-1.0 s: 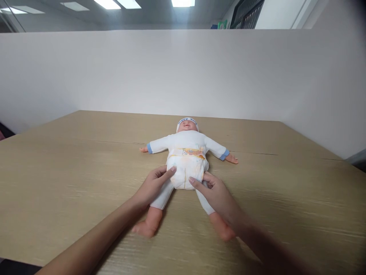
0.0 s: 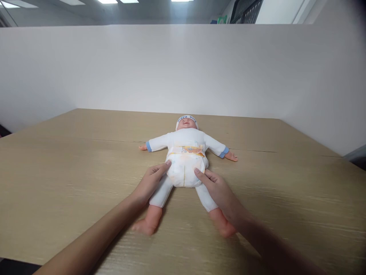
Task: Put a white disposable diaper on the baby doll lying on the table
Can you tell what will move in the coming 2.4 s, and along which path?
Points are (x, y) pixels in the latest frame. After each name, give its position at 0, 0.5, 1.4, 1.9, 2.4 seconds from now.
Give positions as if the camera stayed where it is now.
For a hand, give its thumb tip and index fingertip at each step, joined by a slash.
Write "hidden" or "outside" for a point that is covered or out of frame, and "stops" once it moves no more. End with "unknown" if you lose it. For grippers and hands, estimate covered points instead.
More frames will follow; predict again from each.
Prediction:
left hand: (174, 161)/(178, 175) (176, 165)/(179, 172) (157, 155)/(161, 162) (154, 155)/(157, 167) (165, 146)/(159, 138)
right hand: (193, 169)/(192, 179) (194, 172)/(197, 181) (207, 170)/(208, 171) (214, 162)/(211, 152) (210, 152)/(214, 142)

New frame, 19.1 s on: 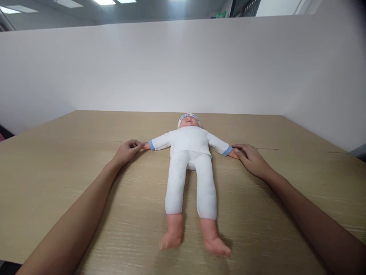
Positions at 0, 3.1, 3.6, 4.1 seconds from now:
baby doll in white outfit: (190, 150) (190, 150) (191, 151) (193, 143)
left hand: (145, 144)/(142, 150) (161, 219)/(190, 196) (195, 229)/(214, 228) (229, 209)/(238, 201)

